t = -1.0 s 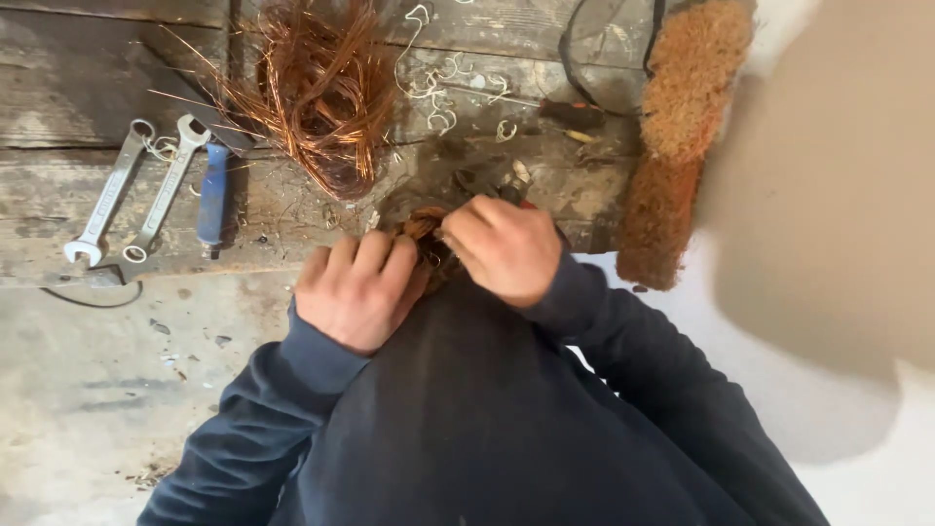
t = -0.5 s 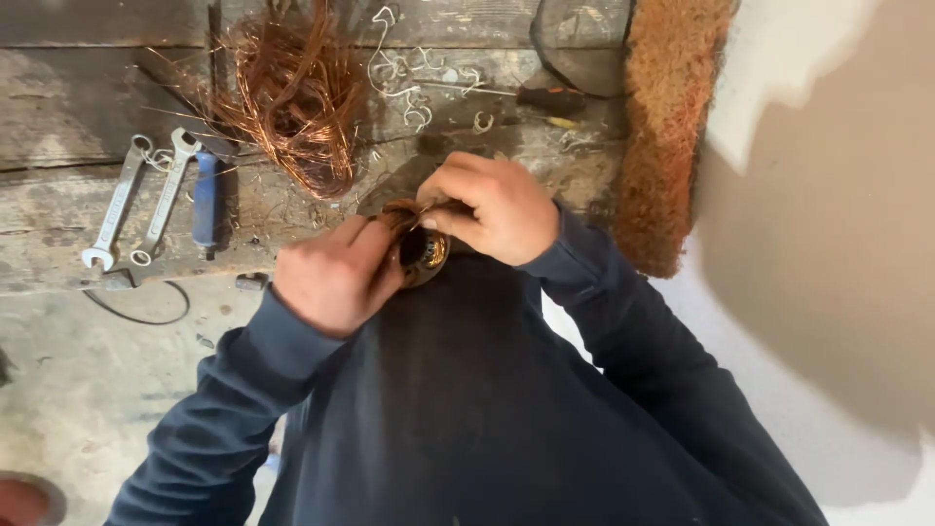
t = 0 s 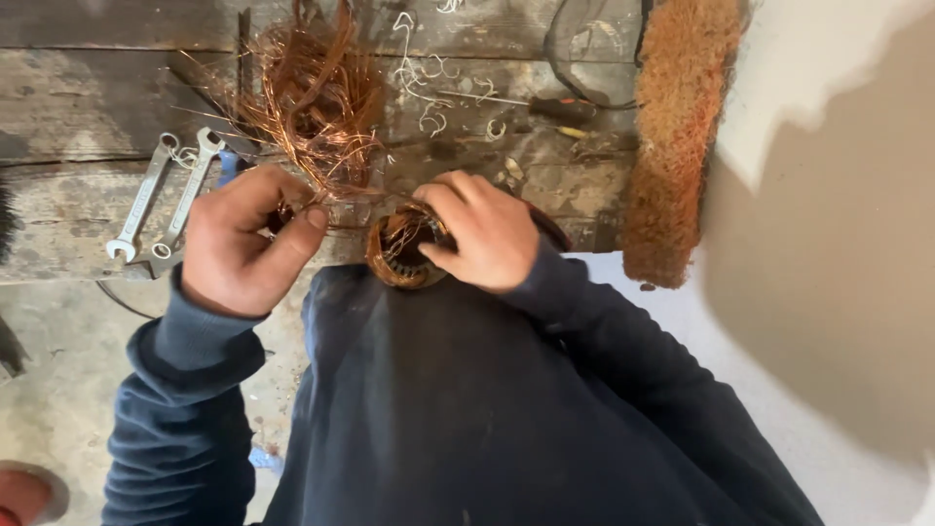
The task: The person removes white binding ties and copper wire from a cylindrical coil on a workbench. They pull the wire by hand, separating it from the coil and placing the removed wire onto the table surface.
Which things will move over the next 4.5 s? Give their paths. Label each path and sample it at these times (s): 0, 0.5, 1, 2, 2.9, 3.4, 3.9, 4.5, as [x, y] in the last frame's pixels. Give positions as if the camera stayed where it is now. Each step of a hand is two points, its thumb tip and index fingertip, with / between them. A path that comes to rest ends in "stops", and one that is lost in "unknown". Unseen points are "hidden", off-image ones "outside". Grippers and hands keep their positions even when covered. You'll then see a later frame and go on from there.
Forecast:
bunch of copper wire: [297, 209] [295, 110] hidden hidden hidden hidden hidden hidden
thin bunch of copper wire strands: [403, 238] [404, 229] [396, 158] hidden hidden hidden hidden hidden
left hand: [313, 212]/[302, 209] [304, 122]/[288, 121] [387, 251]/[375, 192] [332, 191]/[337, 198] [390, 258]/[382, 214] [404, 280]/[391, 214] [404, 284]/[391, 218] [409, 275]/[380, 190]
right hand: [422, 253]/[419, 192] [428, 227]/[424, 222] [417, 143]/[433, 135] [471, 222]/[455, 185] [432, 252]/[409, 230] [430, 247]/[407, 227] [442, 276]/[420, 259] [409, 225]/[414, 207]

